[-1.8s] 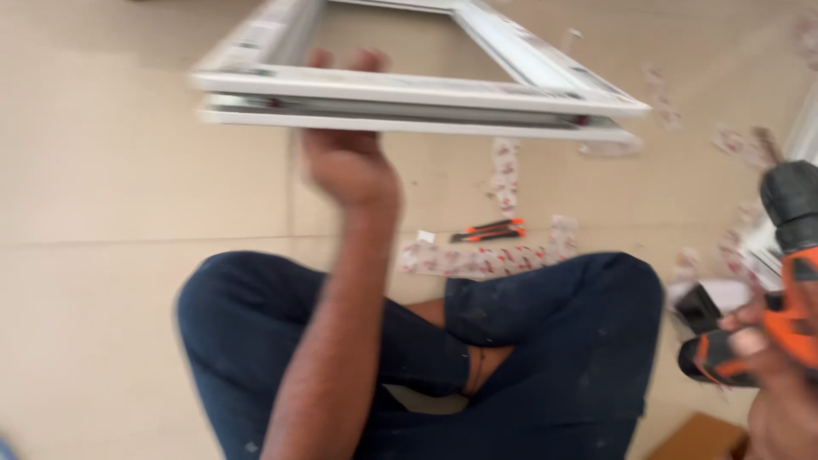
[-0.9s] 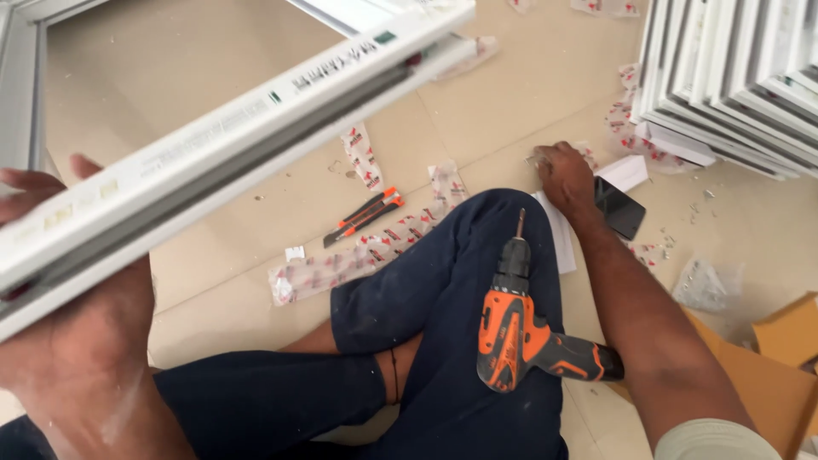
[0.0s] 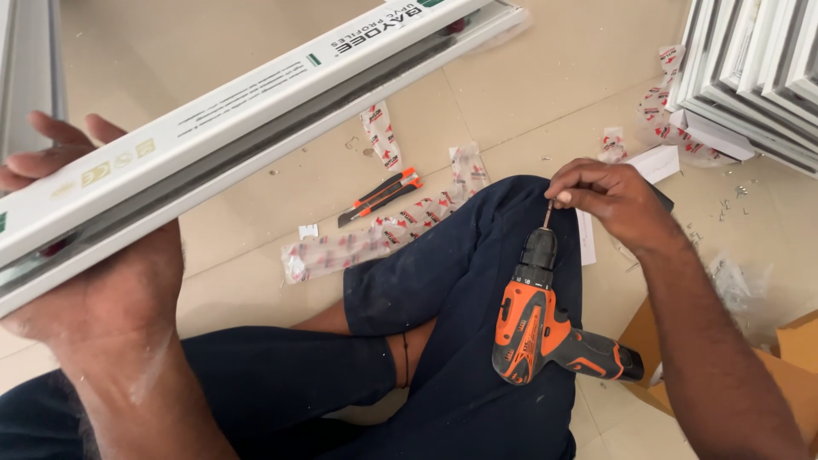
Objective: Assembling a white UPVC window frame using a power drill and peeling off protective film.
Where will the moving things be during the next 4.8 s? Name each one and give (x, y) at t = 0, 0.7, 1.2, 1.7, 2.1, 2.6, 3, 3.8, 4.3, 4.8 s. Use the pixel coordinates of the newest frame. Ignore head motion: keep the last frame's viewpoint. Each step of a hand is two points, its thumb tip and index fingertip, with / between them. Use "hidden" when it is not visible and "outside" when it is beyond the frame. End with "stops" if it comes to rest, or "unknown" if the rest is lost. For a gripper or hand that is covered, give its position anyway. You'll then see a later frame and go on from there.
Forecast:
white UPVC window frame: (256, 128) (248, 124) (246, 121) (220, 120) (291, 116) (287, 119) (268, 131) (254, 147) (239, 162) (237, 177)
orange and black cordless drill: (530, 326) (530, 326) (530, 326) (513, 319) (542, 311) outside outside outside outside outside
small screw: (551, 201) (555, 204) (554, 202) (555, 186) (556, 178) (275, 188) (211, 188) (243, 178) (241, 177) hidden
left hand: (5, 194)/(36, 173) outside/(18, 194) outside/(45, 151) outside outside/(67, 132) (46, 167)/(113, 120) (24, 177)/(107, 111) (30, 189)/(114, 109) (26, 194)/(106, 116) (29, 189)/(115, 116)
right hand: (559, 198)/(551, 195) (556, 197)/(533, 167) (556, 200)/(531, 162) (582, 338)/(568, 280) (577, 334)/(591, 267) (435, 399)/(432, 354) (385, 377)/(382, 364) (393, 355)/(406, 334) (400, 352)/(403, 320) (388, 341)/(379, 314)

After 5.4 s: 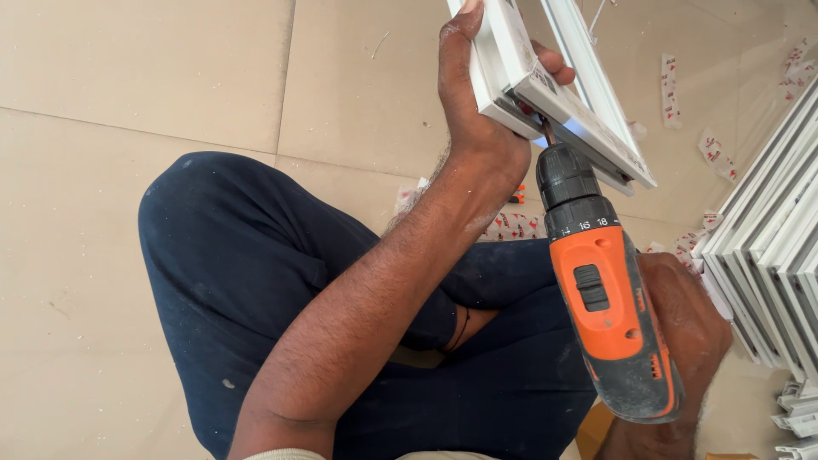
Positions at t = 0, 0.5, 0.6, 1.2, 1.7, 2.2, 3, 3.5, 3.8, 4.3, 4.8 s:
white UPVC window frame: (573, 118) (580, 123) (600, 118) (554, 87) (525, 105) (532, 104) (542, 94) (609, 104) (655, 103) (630, 135) (615, 132)
orange and black cordless drill: (598, 287) (669, 378) (759, 392) (613, 348) (618, 364) (618, 364) (618, 364) (604, 355) (622, 352) (651, 370) (646, 336)
small screw: hidden hidden hidden hidden hidden (653, 285) (652, 284) (666, 270) (674, 262) (549, 163) (548, 130)
left hand: (465, 21)/(532, 38) outside/(525, 14) (454, 0)/(520, 14) (386, 10)/(472, 17) (431, 37)/(473, 34) (432, 26)/(460, 39) (429, 22)/(474, 27) (459, 5)/(502, 9) (446, 5)/(522, 13) (467, 44)/(529, 45) (492, 49)/(550, 48)
right hand: (611, 273)/(630, 271) (631, 345)/(657, 327) (660, 380)/(691, 363) (614, 382)/(641, 332) (611, 271)/(613, 267) (666, 287)/(660, 282) (663, 279)/(655, 256) (566, 407)/(600, 356) (560, 388)/(606, 349) (573, 364)/(601, 328) (560, 328)/(570, 305)

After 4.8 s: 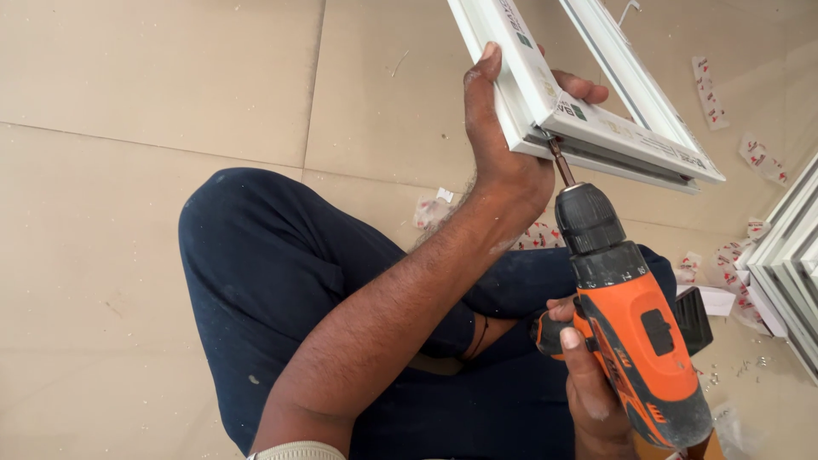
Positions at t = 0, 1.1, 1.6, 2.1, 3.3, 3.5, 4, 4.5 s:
white UPVC window frame: (613, 134) (604, 138) (596, 136) (590, 132) (536, 159) (559, 164) (585, 64) (578, 69)
orange and black cordless drill: (633, 332) (623, 330) (582, 322) (583, 307) (681, 158) (690, 144) (602, 222) (655, 214)
left hand: (484, 64)/(546, 57) (492, 60)/(547, 60) (489, 63)/(545, 59) (486, 62)/(539, 58) (442, 43)/(501, 57) (441, 55)/(504, 66) (564, 39)/(626, 77) (591, 73)/(630, 83)
right hand: (568, 329)/(577, 307) (576, 341)/(599, 314) (562, 318)/(579, 294) (580, 304)/(597, 276) unknown

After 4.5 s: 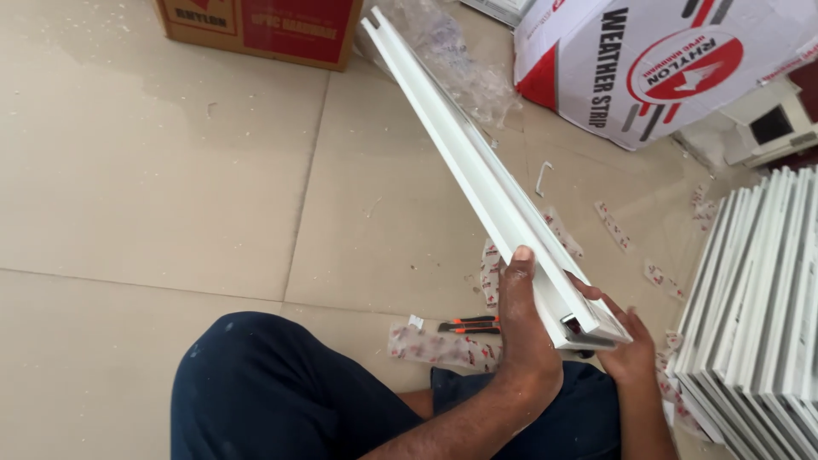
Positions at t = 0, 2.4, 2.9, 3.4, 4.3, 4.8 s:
white UPVC window frame: (511, 211) outside outside outside hidden hidden
small white hardware box: hidden (592, 402) (592, 402) (592, 402) (617, 446) outside
left hand: (515, 248)/(545, 246) (461, 296)/(468, 272) unknown
right hand: (629, 307)/(593, 294) outside outside outside outside/(640, 451) outside

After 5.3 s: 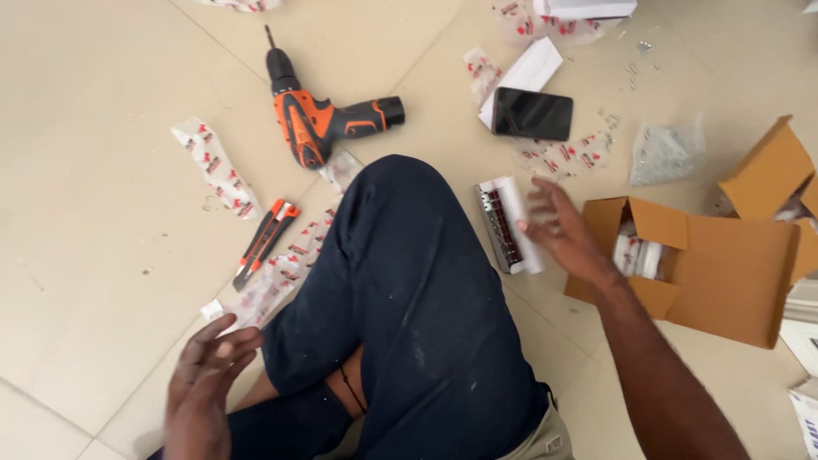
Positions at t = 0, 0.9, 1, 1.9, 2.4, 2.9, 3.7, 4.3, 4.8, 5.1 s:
black smartphone: (532, 114) (526, 172) (527, 181) (693, 232) (579, 363) (604, 361) (611, 367) stops
brown cardboard box marked C-120: (677, 266) (677, 266) (677, 266) (677, 266) (677, 266) (677, 266) (637, 252) stops
small brown cardboard box: (776, 185) (776, 185) (776, 185) (776, 185) (776, 185) (776, 185) (776, 185) (789, 192) (787, 207) (772, 211)
left hand: (224, 347)/(228, 319) (252, 337)/(217, 305) (251, 326)/(217, 291) (260, 277)/(235, 271) (252, 276)/(234, 265) (249, 279)/(232, 262) (253, 269)/(235, 258) (254, 266)/(235, 258) (244, 274)/(231, 272) (245, 279)/(234, 274)
right hand: (523, 224)/(534, 185) (513, 196)/(540, 150) (515, 202)/(538, 160) (691, 215)/(710, 182) (551, 366)/(583, 319) (580, 376)/(614, 328) (612, 263)/(634, 227) (714, 197)/(784, 157) (811, 231)/outside (785, 234)/(802, 234)

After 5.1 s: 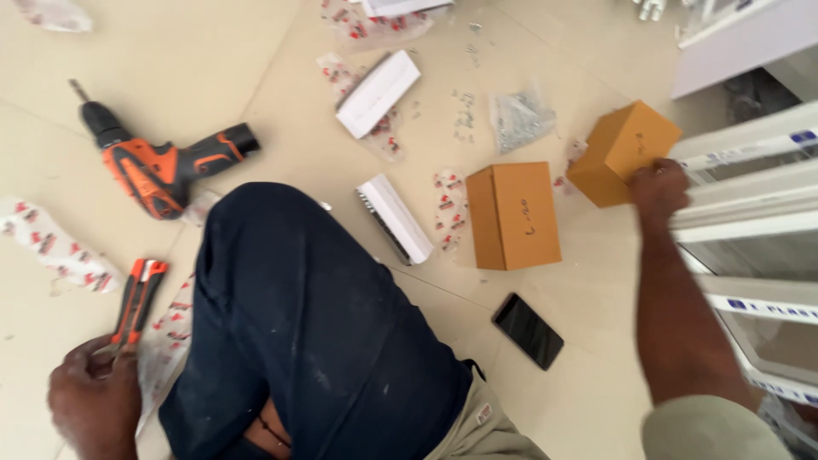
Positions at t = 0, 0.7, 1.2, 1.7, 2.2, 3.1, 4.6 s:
orange and black utility knife: (138, 303) (138, 303) (138, 303) (138, 303) (138, 303) (86, 298) outside
red-printed plastic wrapper: (58, 245) (58, 245) (58, 245) (58, 245) (70, 261) (62, 336) (19, 351)
bunch of printed plastic wrappers: hidden hidden hidden outside outside (354, 36) (55, 296)
left hand: (127, 356)/(111, 353) (138, 352)/(104, 349) (133, 345)/(103, 346) (88, 284)/(7, 261) (60, 296)/(52, 292) (85, 327)/(65, 326) (22, 401)/outside
right hand: (640, 170)/(653, 166) (474, 197)/(484, 140) (460, 172)/(465, 128) (286, 9)/outside outside (367, 28)/(362, 14) (32, 272)/(20, 234)

